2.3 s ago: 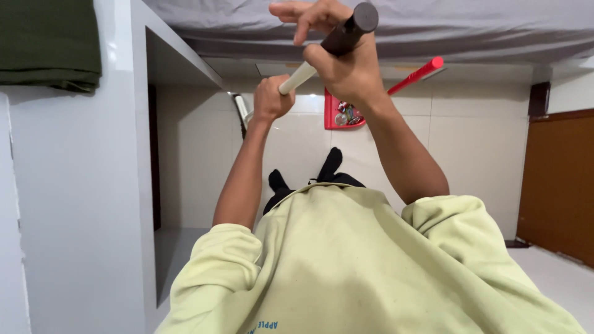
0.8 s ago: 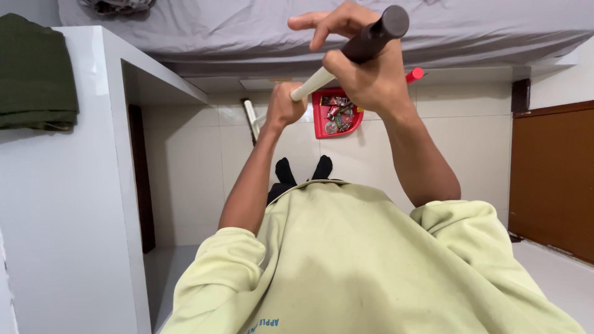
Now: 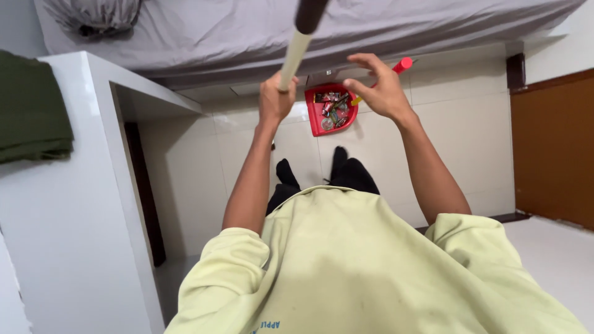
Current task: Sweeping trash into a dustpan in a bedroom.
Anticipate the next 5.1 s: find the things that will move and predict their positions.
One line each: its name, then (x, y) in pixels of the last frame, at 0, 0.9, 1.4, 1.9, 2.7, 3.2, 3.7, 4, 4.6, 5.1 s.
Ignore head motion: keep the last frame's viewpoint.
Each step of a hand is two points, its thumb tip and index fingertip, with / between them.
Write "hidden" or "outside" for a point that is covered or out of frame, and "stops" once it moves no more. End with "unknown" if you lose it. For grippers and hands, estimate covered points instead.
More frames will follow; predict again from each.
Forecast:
white broom with brown grip: (288, 74) (271, 84) (291, 72) (265, 77) (350, 73) (366, 92) (340, 92) (352, 73) (372, 72) (337, 91)
red long-handled dustpan: (334, 109) (348, 98) (349, 99) (356, 101) (379, 99) (392, 101) (393, 103) stops
left hand: (292, 81)/(296, 79) (285, 78)/(289, 81) (306, 65)/(314, 67) (279, 70)/(287, 76) (362, 67)/(366, 71) (378, 82)/(381, 80) (352, 79)/(351, 81) (367, 69)/(363, 75) (387, 67)/(388, 70) (350, 83)/(352, 86)
right hand: (346, 85)/(350, 58) (402, 64)/(399, 52) (397, 67)/(395, 51) (414, 73)/(412, 61) (433, 73)/(434, 61) (437, 77)/(437, 63) (444, 79)/(442, 65) (451, 79)/(451, 67) (446, 85)/(448, 66) (445, 88)/(447, 68)

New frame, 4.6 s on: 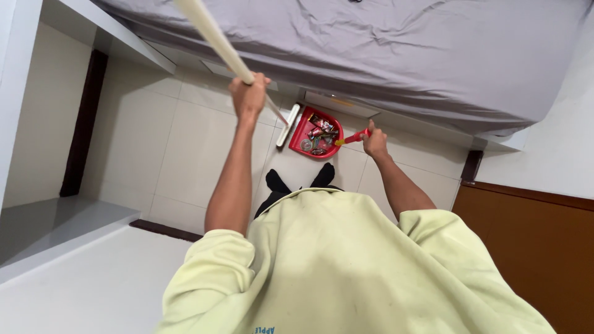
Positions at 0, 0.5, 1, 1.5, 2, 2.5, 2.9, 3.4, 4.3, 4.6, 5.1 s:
white broom with brown grip: (245, 75) (206, 78) (278, 84) (226, 67) (291, 83) (272, 81) (261, 72) (280, 84) (245, 62) (284, 75) (259, 82)
left hand: (261, 77)/(266, 83) (221, 77)/(227, 81) (290, 87)/(290, 93) (241, 66)/(247, 75) (294, 86)/(293, 90) (286, 86)/(289, 94) (273, 71)/(277, 79) (291, 85)/(292, 92) (257, 62)/(258, 69) (290, 74)/(288, 77) (275, 79)/(280, 84)
right hand: (361, 134)/(371, 118) (359, 136)/(368, 118) (359, 138)/(368, 119) (358, 138)/(367, 120) (357, 139)/(366, 121) (356, 137)/(364, 118) (357, 139)/(365, 121) (354, 140)/(363, 121) (354, 139)/(363, 120) (353, 139)/(362, 120) (351, 137)/(358, 118)

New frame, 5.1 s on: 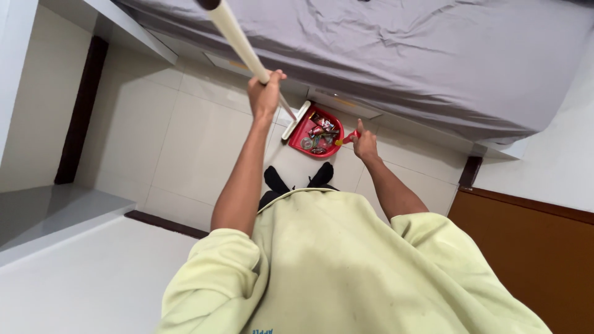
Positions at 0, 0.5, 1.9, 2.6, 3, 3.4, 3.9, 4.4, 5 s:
white broom with brown grip: (262, 74) (150, 107) (249, 118) (220, 167) (172, 171) (196, 146) (241, 144) (156, 184) (227, 135)
red long-handled dustpan: (319, 134) (310, 133) (313, 138) (313, 143) (309, 145) stops
left hand: (278, 72)/(282, 78) (169, 94)/(179, 100) (261, 106)/(265, 115) (229, 151)/(231, 148) (183, 159)/(182, 151) (208, 141)/(213, 141) (251, 139)/(258, 139) (170, 175)/(181, 172) (233, 138)/(236, 143)
right hand: (352, 136)/(360, 116) (353, 127)/(356, 116) (346, 128)/(346, 108) (344, 132)/(344, 112) (345, 134)/(345, 114) stops

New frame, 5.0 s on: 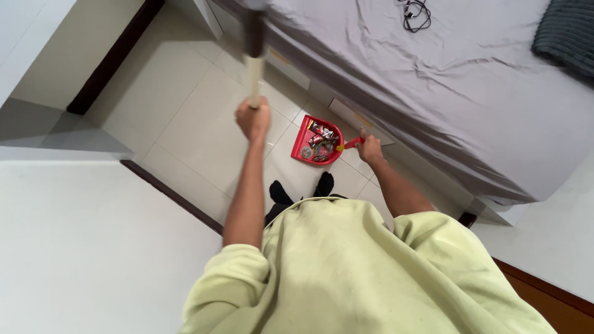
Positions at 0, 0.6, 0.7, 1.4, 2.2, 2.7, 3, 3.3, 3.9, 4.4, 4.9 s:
white broom with brown grip: (254, 96) (279, 102) (285, 101) (212, 127) (94, 178) (77, 111) (73, 79) (56, 47) (99, 10) (140, 2) (112, 5)
red long-handled dustpan: (320, 142) (321, 142) (322, 141) (314, 143) (252, 128) (247, 100) (241, 88) (240, 89) (239, 84) stops
left hand: (259, 100)/(260, 106) (291, 104)/(294, 108) (296, 104)/(298, 108) (226, 122)/(233, 121) (103, 167)/(111, 164) (83, 103)/(91, 103) (78, 70)/(84, 70) (61, 38)/(68, 39) (103, 9)/(109, 19) (142, 2)/(149, 12) (126, 3)/(136, 11)
right hand: (356, 144)/(362, 125) (356, 140)/(362, 121) (358, 139)/(363, 120) (347, 127)/(350, 116) (289, 97)/(291, 86) (277, 73)/(279, 64) (278, 69)/(278, 60) (278, 71)/(279, 62) (282, 69)/(290, 52) (274, 68)/(281, 52) (274, 68)/(281, 54)

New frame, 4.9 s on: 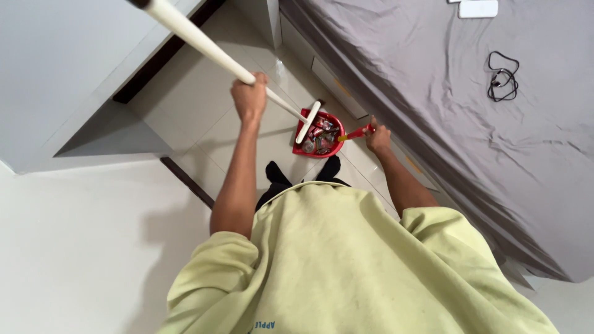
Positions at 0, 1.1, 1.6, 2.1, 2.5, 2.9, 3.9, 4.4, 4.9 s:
white broom with brown grip: (247, 77) (255, 71) (236, 59) (223, 56) (245, 70) (253, 78) (208, 33) outside outside
red long-handled dustpan: (323, 135) (324, 136) (326, 135) (324, 136) (324, 136) (327, 137) (318, 125) (326, 109) (319, 97)
left hand: (262, 78)/(267, 83) (265, 77)/(267, 84) (250, 61)/(256, 68) (237, 57)/(242, 63) (256, 75)/(256, 77) (271, 81)/(272, 84) (224, 28)/(225, 31) outside outside
right hand: (364, 129)/(372, 115) (364, 131)/(374, 117) (365, 129)/(374, 114) (365, 130)/(374, 115) (364, 131)/(373, 115) (362, 129)/(372, 114) (356, 128)/(364, 123) (362, 117)/(371, 114) (358, 113)/(370, 109)

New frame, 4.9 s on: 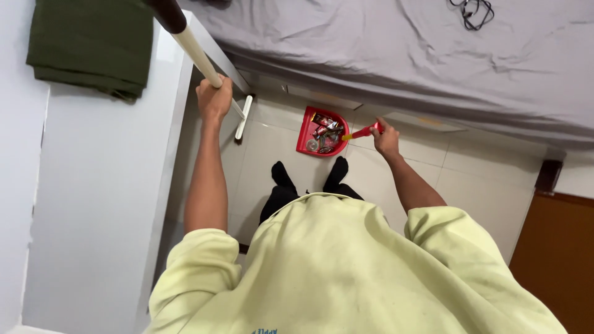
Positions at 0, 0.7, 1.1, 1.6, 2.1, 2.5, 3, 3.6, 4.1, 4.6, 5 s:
white broom with brown grip: (214, 80) (240, 87) (202, 79) (188, 68) (237, 69) (256, 84) (202, 104) (211, 93) (262, 83) (250, 68) (231, 55)
left hand: (229, 77)/(230, 83) (255, 84)/(263, 86) (217, 73)/(229, 77) (201, 66)/(209, 70) (247, 72)/(249, 75) (271, 85)/(276, 90) (215, 97)/(222, 99) (220, 89)/(219, 95) (274, 80)/(276, 89) (268, 61)/(272, 73) (247, 44)/(248, 58)

